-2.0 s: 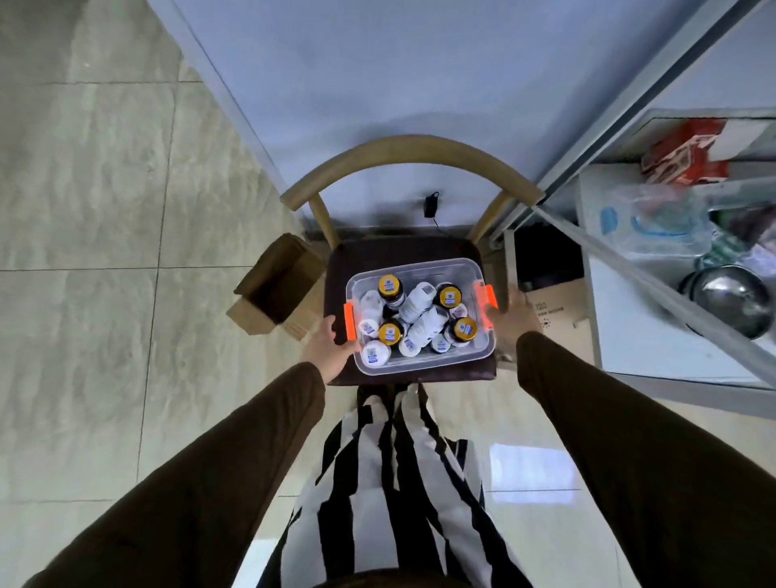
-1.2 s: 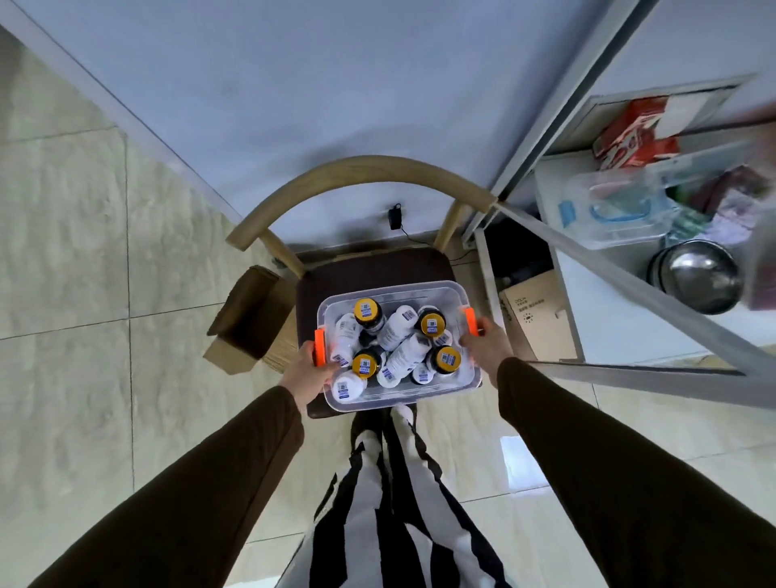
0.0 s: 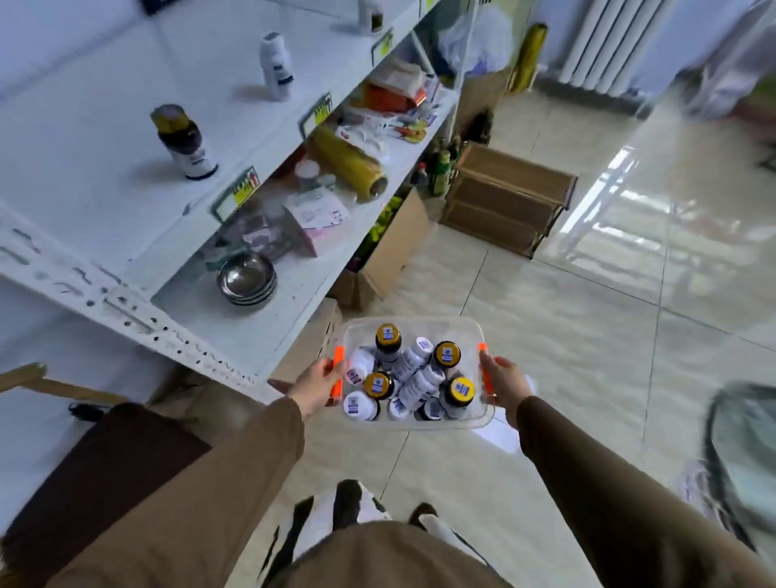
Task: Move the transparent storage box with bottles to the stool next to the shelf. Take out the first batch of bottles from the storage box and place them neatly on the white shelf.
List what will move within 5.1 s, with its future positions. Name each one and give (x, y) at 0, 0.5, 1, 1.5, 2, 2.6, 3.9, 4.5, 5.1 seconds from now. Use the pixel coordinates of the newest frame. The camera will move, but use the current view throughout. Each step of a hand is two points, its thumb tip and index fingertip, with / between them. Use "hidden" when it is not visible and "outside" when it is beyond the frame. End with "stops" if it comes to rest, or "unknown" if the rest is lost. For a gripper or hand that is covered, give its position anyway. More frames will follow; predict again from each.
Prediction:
transparent storage box with orange latches: (412, 373) (473, 271) (517, 204) (524, 174) (521, 172) stops
brown bottle with gold cap: (380, 386) (380, 386) (380, 386) (380, 386) (380, 386) (380, 386) (514, 54) outside outside
white bottle with blue label: (413, 358) (413, 358) (413, 358) (413, 358) (413, 358) (413, 358) (538, 56) outside outside
left hand: (347, 358)/(343, 370) (431, 229)/(424, 241) (490, 157)/(484, 170) (500, 127)/(499, 135) (501, 131)/(500, 136) (517, 129)/(507, 124) (514, 47)/(505, 45) outside outside
right hand: (480, 343)/(480, 372) (539, 239)/(536, 261) (586, 165)/(578, 183) (580, 133)/(574, 153) (567, 141)/(564, 147) (566, 134)/(569, 133) (548, 45)/(550, 47) outside outside

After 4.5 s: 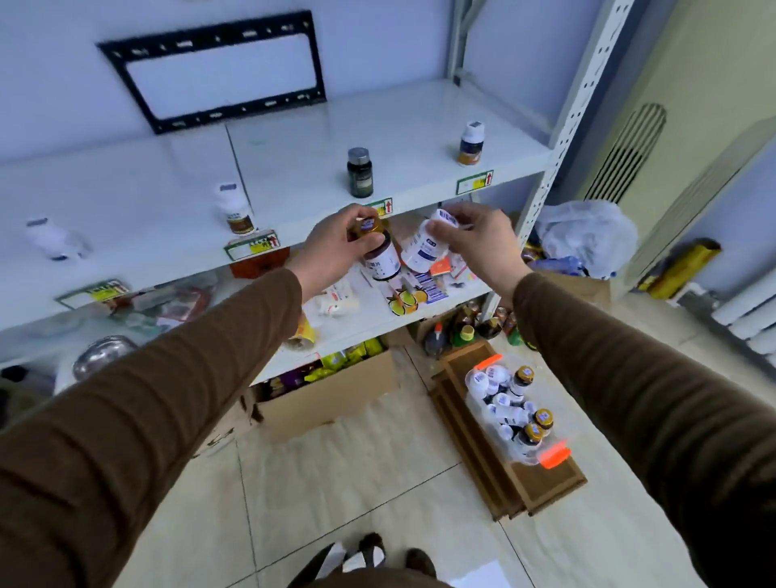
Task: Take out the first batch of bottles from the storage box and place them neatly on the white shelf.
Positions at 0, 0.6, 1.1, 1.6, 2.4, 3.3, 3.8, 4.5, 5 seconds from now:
brown bottle with gold cap: (377, 250) (118, 271) outside outside outside outside stops
white bottle with blue label: (428, 241) (172, 246) (2, 181) (38, 192) (59, 221) stops
left hand: (381, 236)/(379, 218) (113, 256)/(106, 240) outside outside outside outside outside (301, 320)/(316, 270) (450, 345)/(461, 312)
right hand: (432, 223)/(438, 221) (153, 224)/(170, 211) outside (7, 185)/(25, 171) outside/(16, 187) outside outside/(1, 174) (339, 339)/(361, 295) (515, 366)/(530, 341)

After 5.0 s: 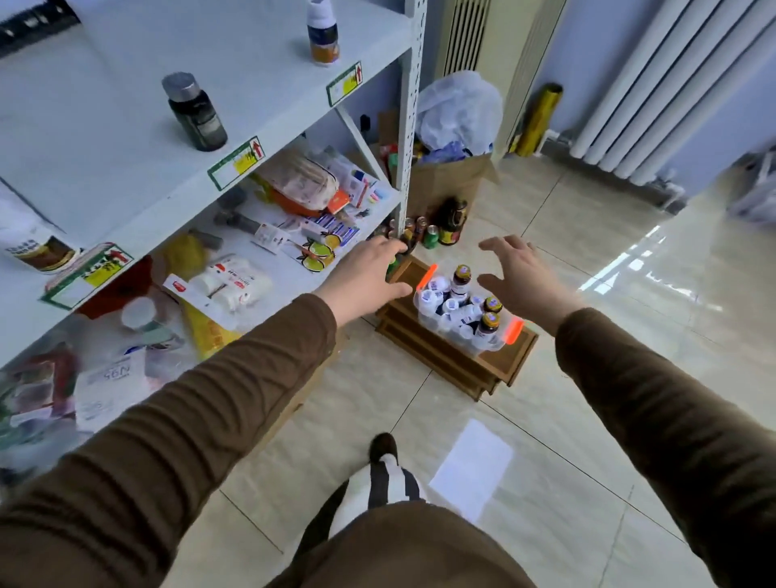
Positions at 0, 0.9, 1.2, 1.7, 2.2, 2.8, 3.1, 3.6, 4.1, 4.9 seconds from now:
brown bottle with gold cap: hidden (489, 319) (484, 324) (476, 260) (426, 134) (240, 140) outside outside outside outside
white bottle with blue label: (428, 301) (428, 301) (433, 300) (426, 265) (361, 153) (177, 184) outside outside hidden outside
left hand: (410, 286)/(403, 244) (432, 304)/(430, 284) (433, 309)/(430, 291) (424, 263)/(417, 253) (366, 136)/(355, 124) (167, 159)/(142, 145) outside unknown
right hand: (481, 276)/(483, 244) (498, 317)/(488, 303) (492, 330)/(484, 315) (481, 263)/(478, 249) (431, 129)/(422, 113) (246, 130)/(212, 99) outside outside outside outside

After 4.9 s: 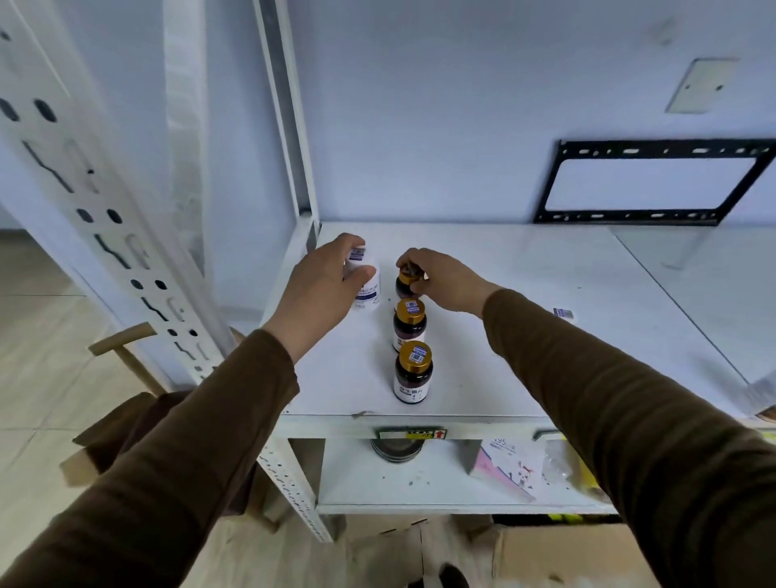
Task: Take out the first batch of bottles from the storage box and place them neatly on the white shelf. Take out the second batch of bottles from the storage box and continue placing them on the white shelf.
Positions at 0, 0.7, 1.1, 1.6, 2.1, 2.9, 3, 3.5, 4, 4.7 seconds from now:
white bottle with blue label: (363, 275) (443, 244) (531, 277) (535, 294) (542, 294) stops
left hand: (367, 266)/(362, 245) (451, 233)/(445, 212) (543, 271)/(533, 256) (548, 290)/(536, 277) (573, 274)/(560, 247) outside outside outside outside outside
right hand: (418, 285)/(401, 268) (491, 270)/(476, 252) (595, 298)/(585, 283) (611, 319)/(604, 303) (633, 333)/(628, 309) outside outside outside outside outside

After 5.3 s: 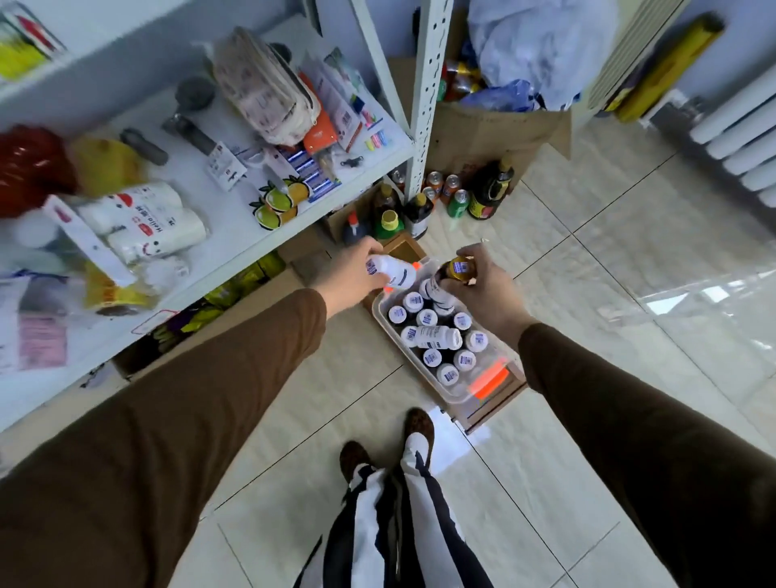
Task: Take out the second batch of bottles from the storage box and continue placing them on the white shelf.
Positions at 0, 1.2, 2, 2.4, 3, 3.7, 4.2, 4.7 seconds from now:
brown bottle with gold cap: (449, 278) hidden hidden hidden outside outside stops
white bottle with blue label: (392, 270) hidden hidden hidden hidden hidden outside outside

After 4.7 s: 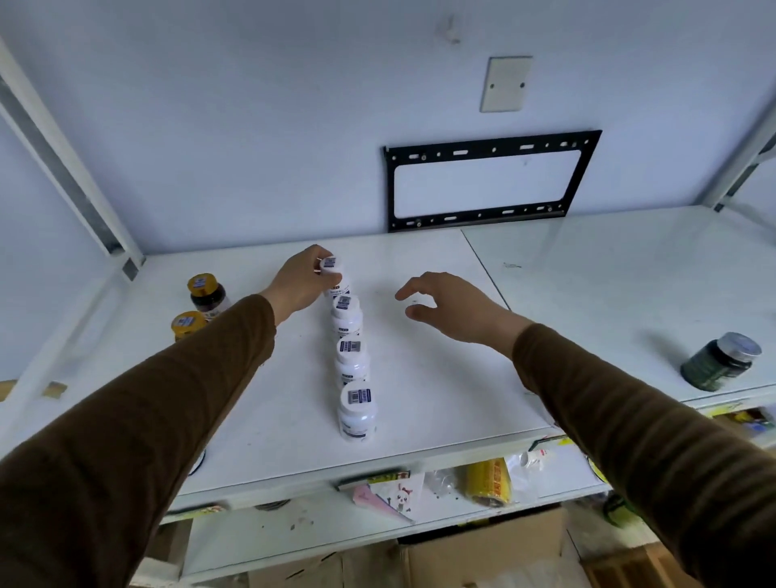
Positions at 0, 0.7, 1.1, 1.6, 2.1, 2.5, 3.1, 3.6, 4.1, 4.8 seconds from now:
left hand: (336, 278)/(334, 266) (349, 263)/(347, 231) (467, 356)/(475, 299) outside outside outside outside outside outside outside
right hand: (408, 308)/(399, 298) (418, 323)/(410, 299) (523, 382)/(525, 321) outside outside outside outside outside outside outside

